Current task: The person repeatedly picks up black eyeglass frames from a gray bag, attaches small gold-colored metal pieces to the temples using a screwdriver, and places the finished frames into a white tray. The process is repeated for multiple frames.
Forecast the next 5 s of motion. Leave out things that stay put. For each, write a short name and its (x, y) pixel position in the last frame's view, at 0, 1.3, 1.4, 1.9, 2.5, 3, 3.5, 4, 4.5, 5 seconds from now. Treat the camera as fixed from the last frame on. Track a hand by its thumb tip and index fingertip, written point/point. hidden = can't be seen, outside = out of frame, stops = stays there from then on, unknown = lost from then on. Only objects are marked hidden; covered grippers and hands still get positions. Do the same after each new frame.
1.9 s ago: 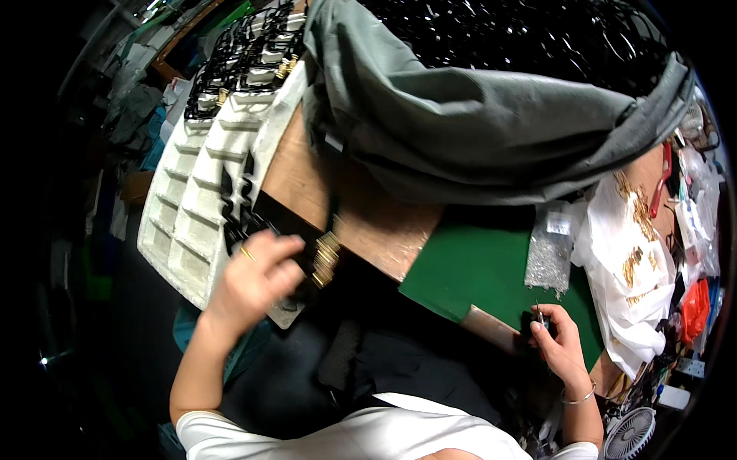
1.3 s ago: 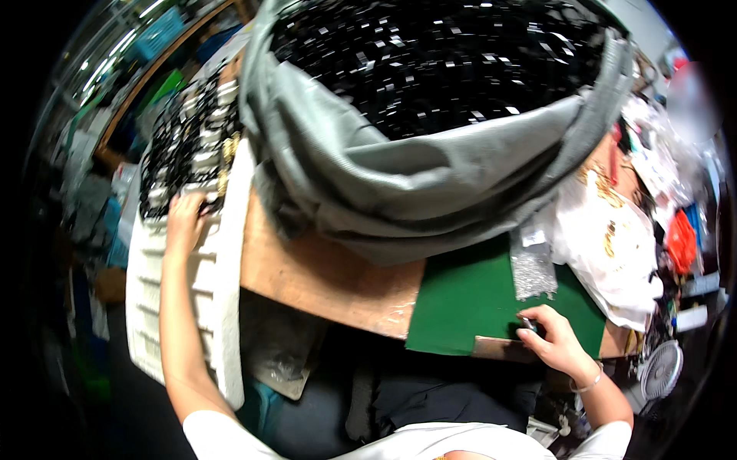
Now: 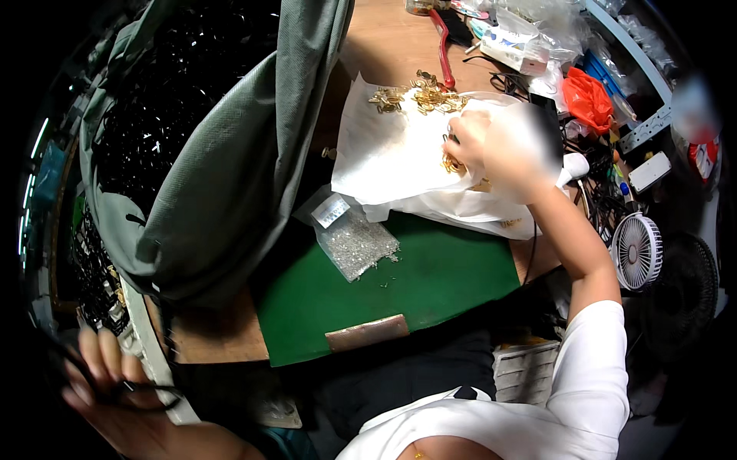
black eyeglass frame: (121, 385) (332, 337) (336, 332) (337, 336) (324, 363) (392, 379) (396, 375) (396, 385) (401, 390) (406, 392)
green and red electric screwdriver: (458, 143) (390, 313) (393, 306) (392, 304) (420, 286) (423, 290) (423, 290) (408, 318) (410, 354) (415, 357)
gold metal ornament: hidden (359, 342) (363, 339) (359, 348) (275, 371) (338, 368) (346, 357) (347, 356) (353, 356) (360, 354)
left hand: (66, 369)/(70, 334) (375, 349)/(370, 333) (373, 347)/(371, 334) (352, 357)/(351, 350) (272, 372)/(270, 343) (321, 349)/(342, 365) (333, 341)/(360, 341) (337, 338)/(366, 321) (343, 338)/(370, 322) (348, 335)/(376, 322)
right hand: (453, 149)/(460, 139) (367, 341)/(363, 317) (365, 338)/(362, 299) (372, 336)/(363, 306) (417, 304)/(410, 279) (423, 304)/(402, 288) (422, 305)/(402, 289) (412, 323)/(390, 313) (384, 343)/(373, 355) (386, 342)/(380, 352)

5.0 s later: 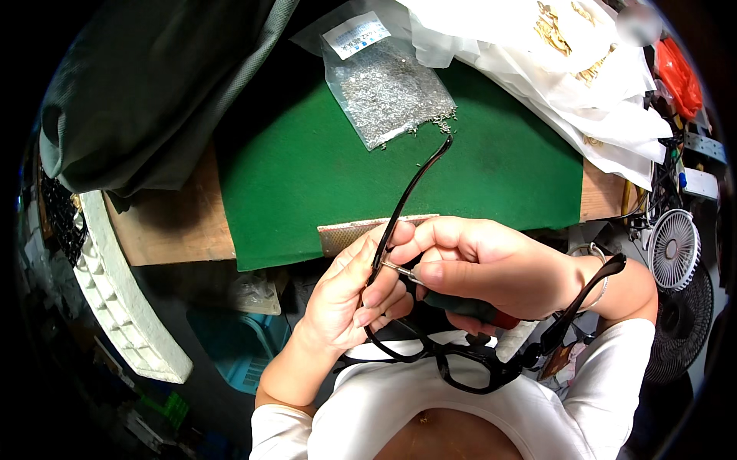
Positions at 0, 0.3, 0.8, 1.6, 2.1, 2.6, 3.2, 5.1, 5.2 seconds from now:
black eyeglass frame: (433, 348) (428, 350) (431, 332) (435, 340) (446, 332) (390, 312) (311, 235) (305, 301) (311, 305)
green and red electric screwdriver: (463, 304) (474, 279) (471, 184) (451, 296) (462, 302) (463, 268) (509, 181) (485, 213) (474, 214)
gold metal ornament: (372, 274) (353, 281) (346, 287) (365, 258) (374, 256) (317, 243) hidden hidden hidden
left hand: (357, 239)/(404, 224) (342, 243)/(389, 240) (324, 283)/(374, 239) (342, 247)/(397, 220) (358, 240)/(407, 219) (293, 232)/(334, 213) (378, 258)/(341, 233) (262, 335)/(286, 309) (241, 351)/(270, 311)
right hand: (426, 270)/(405, 277) (453, 268)/(434, 256) (456, 202)/(444, 174) (421, 276)/(394, 276) (427, 268)/(411, 267) (433, 235)/(417, 237) (493, 175)/(495, 157) (453, 246)/(442, 179) (455, 239)/(445, 175)

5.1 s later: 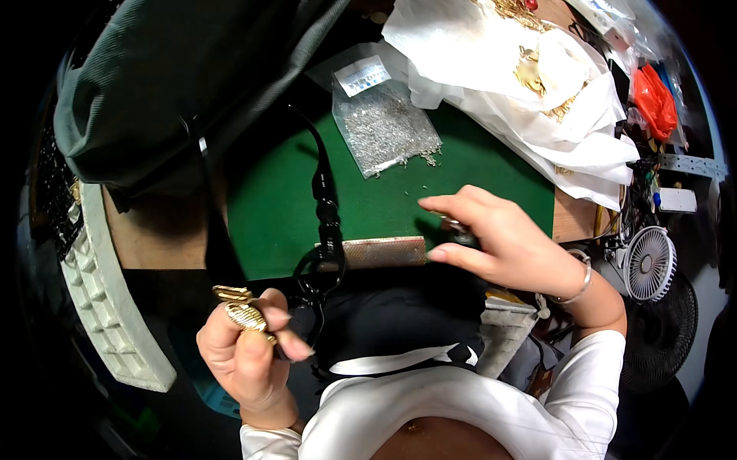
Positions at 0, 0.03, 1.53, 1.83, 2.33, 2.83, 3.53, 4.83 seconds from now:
black eyeglass frame: (309, 301) (315, 303) (410, 368) (412, 369) (414, 368) (429, 355) (415, 340) (425, 355)
green and red electric screwdriver: (463, 233) (454, 235) (423, 292) (432, 313) (435, 313) (450, 212) (465, 208) (436, 326)
gold metal ornament: (242, 312) (244, 316) (339, 292) (344, 300) (353, 291) (368, 300) (358, 267) (360, 279)
left hand: (269, 329)/(290, 309) (251, 341)/(277, 309) (328, 266)/(368, 249) (336, 265)/(373, 251) (342, 256)/(378, 245) (337, 256)/(375, 272) (331, 266)/(370, 235) (347, 268)/(385, 246)
right hand: (435, 262)/(426, 204) (437, 258)/(429, 202) (408, 309)/(380, 298) (403, 303)/(388, 297) (402, 284)/(384, 288) (435, 233)/(427, 193) (456, 224)/(443, 197) (402, 293)/(384, 294)

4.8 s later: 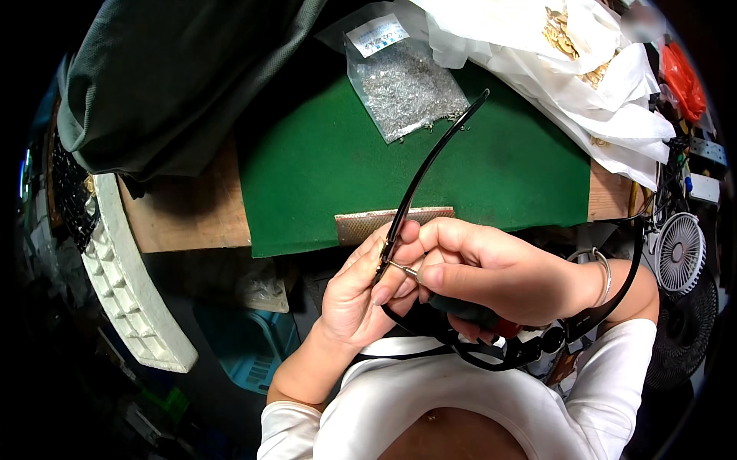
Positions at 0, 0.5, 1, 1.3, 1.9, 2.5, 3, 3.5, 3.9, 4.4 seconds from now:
black eyeglass frame: (451, 338) (451, 332) (328, 282) (264, 178) (285, 198) stops
green and red electric screwdriver: (465, 309) (463, 298) (472, 198) (447, 182) (439, 185) (552, 19) (626, 86) (609, 50) (587, 13) (586, 200)
gold metal ornament: hidden hidden hidden (298, 98) (307, 115) stops
gold metal ornament: (381, 255) (385, 245) (293, 248) (248, 248) (183, 249) stops
white tissue paper sheet: (549, 41) (549, 41) (549, 41) (549, 41) (549, 41) (550, 23) (579, 36) (551, 29) stops
left hand: (369, 242)/(411, 217) (371, 231)/(414, 212) (227, 257)/(221, 232) (190, 196)/(178, 186) unknown
right hand: (429, 271)/(410, 271) (427, 262)/(415, 257) (451, 210)/(448, 187) (429, 198)/(426, 179) (424, 203)/(418, 175) (541, 21)/(543, 9) (614, 81)/(619, 85) (556, 25)/(557, 24) (555, 5)/(563, 14) (558, 196)/(525, 170)

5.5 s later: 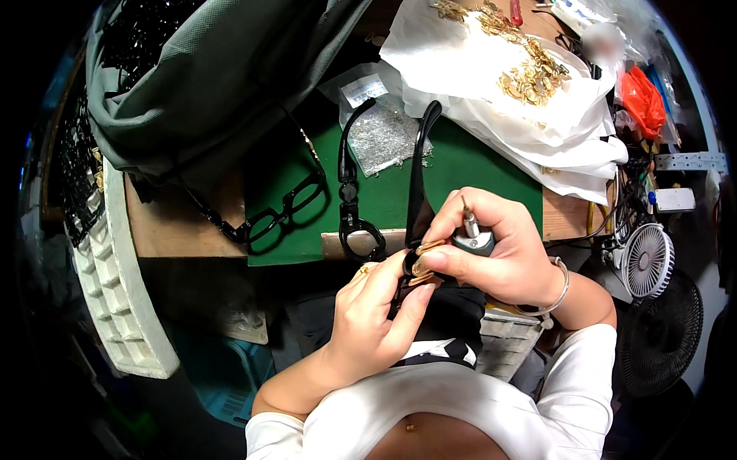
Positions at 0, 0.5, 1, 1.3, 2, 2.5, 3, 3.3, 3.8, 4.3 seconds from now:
black eyeglass frame: (386, 253) (383, 245) (366, 258) (355, 259) (413, 313) (408, 322) (414, 325) (417, 326) (440, 308) (435, 291)
green and red electric screwdriver: (472, 237) (464, 221) (438, 199) (468, 196) (466, 198) (437, 269) (440, 287) (438, 286) (440, 204) (467, 193)
gold metal ornament: (424, 263) (415, 269) (320, 262) (291, 272) (344, 271) (355, 264) (364, 265) (367, 263) (367, 270) (357, 245)
left hand: (426, 286)/(418, 250) (418, 276)/(423, 257) (329, 284)/(344, 263) (300, 279)/(283, 234) (334, 242)/(366, 235) (345, 241)/(382, 226) (356, 243)/(394, 231) (359, 238)/(398, 230) (350, 224)/(378, 254) (347, 230)/(384, 208)
right hand: (432, 256)/(435, 246) (420, 256)/(437, 235) (425, 214)/(431, 164) (459, 212)/(461, 171) (455, 213)/(443, 184) (425, 261)/(396, 256) (411, 260)/(394, 268) (411, 260)/(398, 266) (438, 226)/(436, 180) (456, 208)/(447, 180)

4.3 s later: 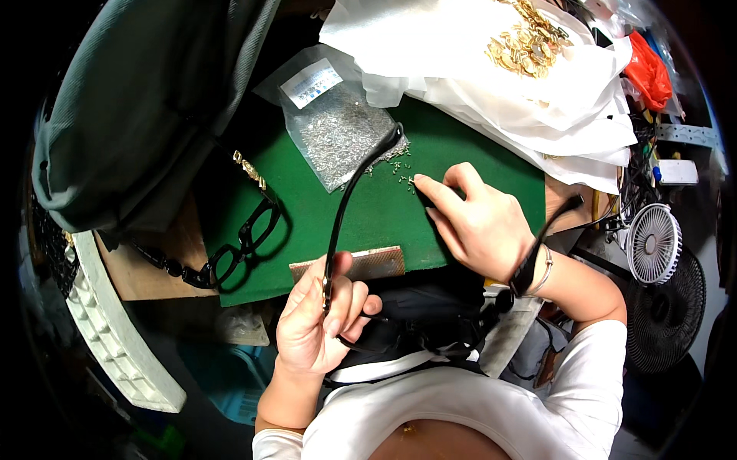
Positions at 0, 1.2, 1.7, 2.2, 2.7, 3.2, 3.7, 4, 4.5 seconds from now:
black eyeglass frame: (421, 338) (410, 356) (421, 352) (421, 345) (370, 265) (329, 321) (368, 283) (357, 280) (366, 290)
green and red electric screwdriver: (455, 195) (435, 309) (435, 322) (445, 292) (493, 202) (499, 226) (511, 286) (473, 285) (473, 281)
gold metal ornament: (324, 294) (341, 275) (350, 280) (344, 269) hidden hidden hidden hidden hidden
gold metal ornament: hidden hidden hidden hidden hidden (496, 61) (415, 316) (394, 302) (403, 323)
left hand: (309, 278)/(350, 242) (321, 267)/(367, 239) (335, 271)/(374, 242) (330, 257)/(367, 233) (445, 281)/(456, 239) (347, 367)/(328, 320) (404, 319)/(402, 277) (388, 315)/(396, 294) (406, 322)/(408, 312)
right hand: (442, 214)/(428, 182) (414, 299)/(383, 288) (400, 293)/(377, 287) (419, 268)/(403, 267) (480, 210)/(482, 190) (499, 74)/(505, 58) (455, 298)/(444, 273) (420, 311)/(413, 277) (409, 329)/(418, 285)

